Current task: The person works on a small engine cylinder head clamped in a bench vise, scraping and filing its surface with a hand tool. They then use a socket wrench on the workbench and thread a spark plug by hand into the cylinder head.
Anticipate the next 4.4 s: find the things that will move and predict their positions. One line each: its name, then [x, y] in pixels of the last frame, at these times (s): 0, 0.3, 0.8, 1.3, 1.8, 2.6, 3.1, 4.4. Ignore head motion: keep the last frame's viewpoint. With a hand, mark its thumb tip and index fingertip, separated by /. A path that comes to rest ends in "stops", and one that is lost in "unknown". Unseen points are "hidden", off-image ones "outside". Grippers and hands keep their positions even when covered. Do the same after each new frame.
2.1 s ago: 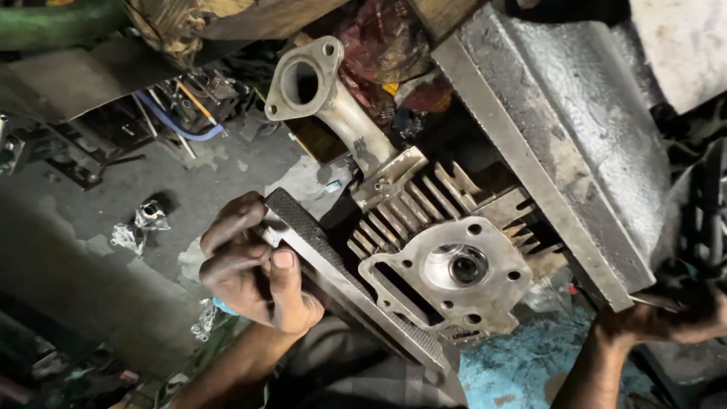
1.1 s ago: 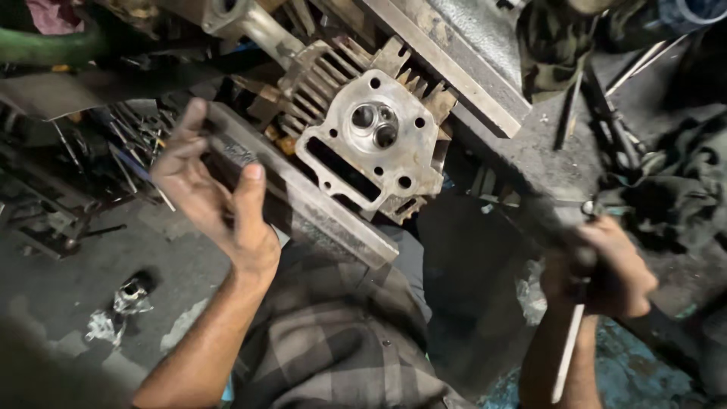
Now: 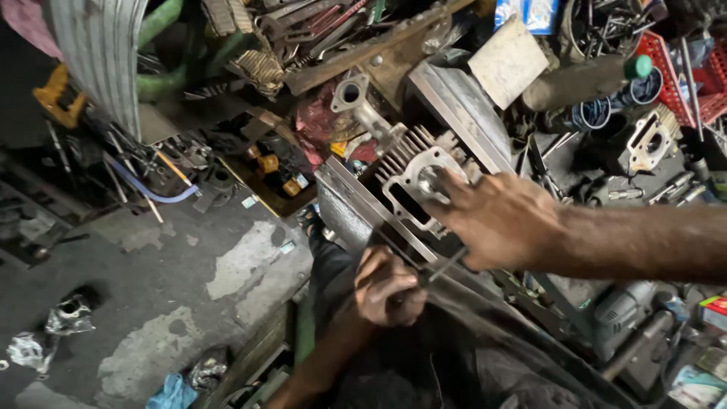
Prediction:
T-handle metal cutting tool: [460, 227] [472, 179] [481, 207] [466, 212] [490, 210] [482, 212] [478, 213] [472, 223]
left hand: [429, 283]/[417, 279] [512, 142]/[498, 104] [480, 244]/[432, 243] [433, 219]/[424, 181] [520, 138]/[465, 141] [603, 137]/[594, 89] [455, 276]/[423, 282] [442, 284]/[426, 288]
right hand: [469, 230]/[415, 191] [467, 207]/[448, 154] [535, 219]/[548, 159] [460, 222]/[453, 206] [566, 209]/[577, 145] [480, 205]/[455, 171] [512, 221]/[499, 162] [486, 211]/[449, 165]

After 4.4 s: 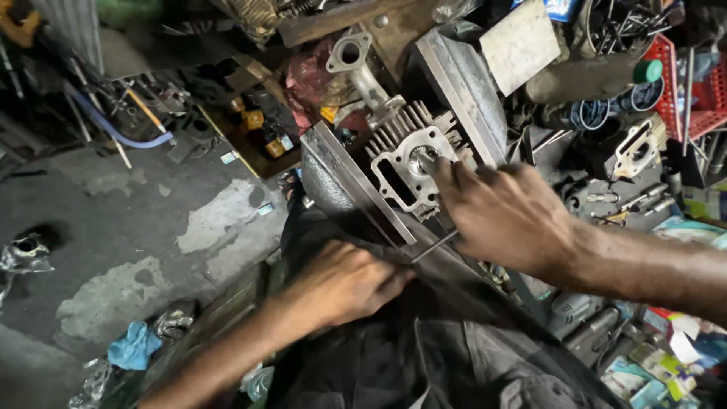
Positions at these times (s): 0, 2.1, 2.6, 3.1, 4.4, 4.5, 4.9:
T-handle metal cutting tool: [452, 210] hidden hidden [504, 240] [437, 213] [434, 212] [461, 199]
left hand: [414, 267]/[398, 269] [304, 162]/[291, 164] [307, 148]/[291, 140] [301, 132]/[275, 116] [411, 270]/[393, 243] [407, 251]/[379, 214] [585, 142]/[608, 89]

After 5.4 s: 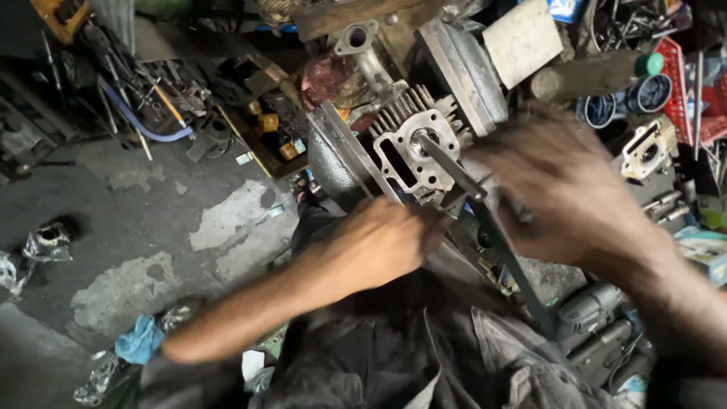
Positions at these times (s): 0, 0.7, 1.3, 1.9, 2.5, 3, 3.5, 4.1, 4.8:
T-handle metal cutting tool: [463, 180] [474, 187] [447, 180] [473, 189] [443, 177] [477, 196] [602, 271] [528, 245] [526, 260]
left hand: [442, 227]/[440, 214] [660, 125]/[675, 109] [407, 230]/[398, 205] [625, 172]/[597, 171] [389, 285]/[419, 242] [610, 194]/[593, 191] [406, 66]/[417, 54] [349, 147]/[344, 140] [346, 155]/[327, 124]
right hand: [504, 190]/[472, 142] [478, 170]/[456, 170] [477, 196]/[464, 174] [490, 177]/[477, 177] [467, 200]/[443, 180] [478, 165]/[464, 162] [639, 290]/[613, 277] [557, 239]/[560, 237] [551, 260]/[546, 252]

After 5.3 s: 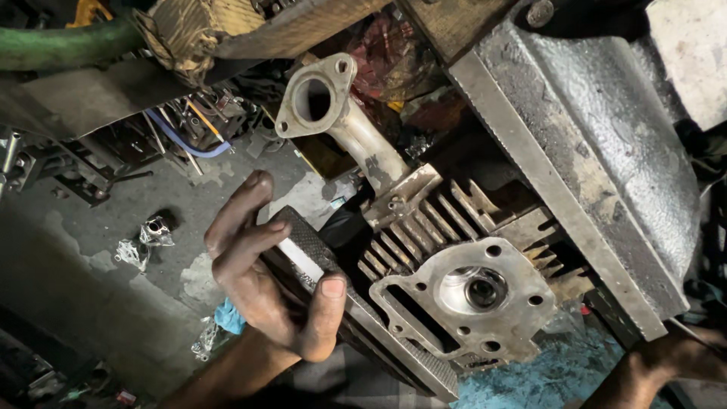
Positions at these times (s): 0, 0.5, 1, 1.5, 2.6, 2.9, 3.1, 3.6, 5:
T-handle metal cutting tool: [681, 322] [679, 316] [677, 297] [571, 374] [501, 338] [556, 275] [563, 318] [499, 362] [514, 326]
left hand: [335, 272]/[276, 220] [322, 264]/[252, 215] [319, 252]/[271, 219] [338, 233]/[295, 207] outside unknown

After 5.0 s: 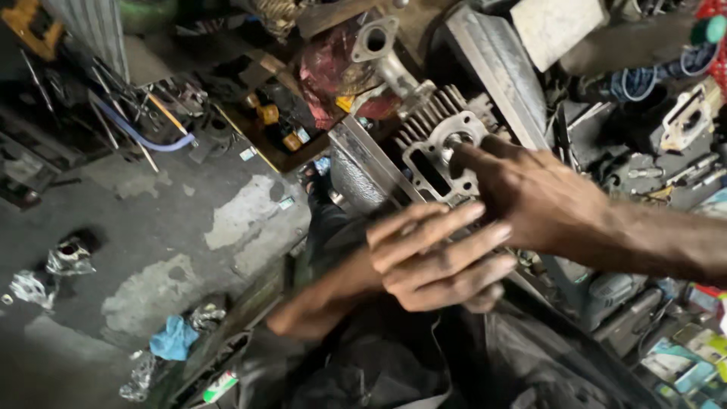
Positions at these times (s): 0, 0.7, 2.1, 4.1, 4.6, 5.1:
T-handle metal cutting tool: [471, 176] [497, 179] [661, 275] hidden hidden hidden
left hand: [524, 254]/[535, 215] [509, 206]/[448, 218] [381, 82]/[382, 75] [332, 162]/[313, 141] [318, 143]/[308, 122] [318, 133]/[311, 109]
right hand: [486, 211]/[466, 178] [575, 207]/[582, 160] [675, 299]/[637, 283] unknown

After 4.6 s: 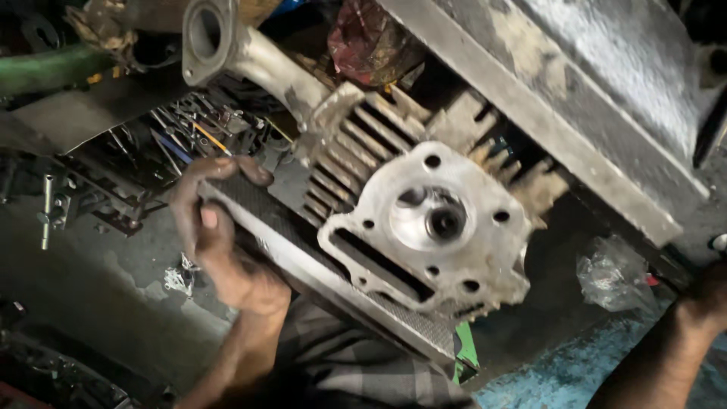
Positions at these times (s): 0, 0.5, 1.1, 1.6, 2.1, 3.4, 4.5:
T-handle metal cutting tool: hidden hidden [574, 308] [534, 306] [456, 252] [489, 213] hidden
left hand: [208, 213]/[225, 168] [213, 193]/[230, 147] [242, 182]/[241, 135] [238, 323]/[223, 286] [451, 401]/outside outside/[599, 349] [537, 232]/[458, 198]

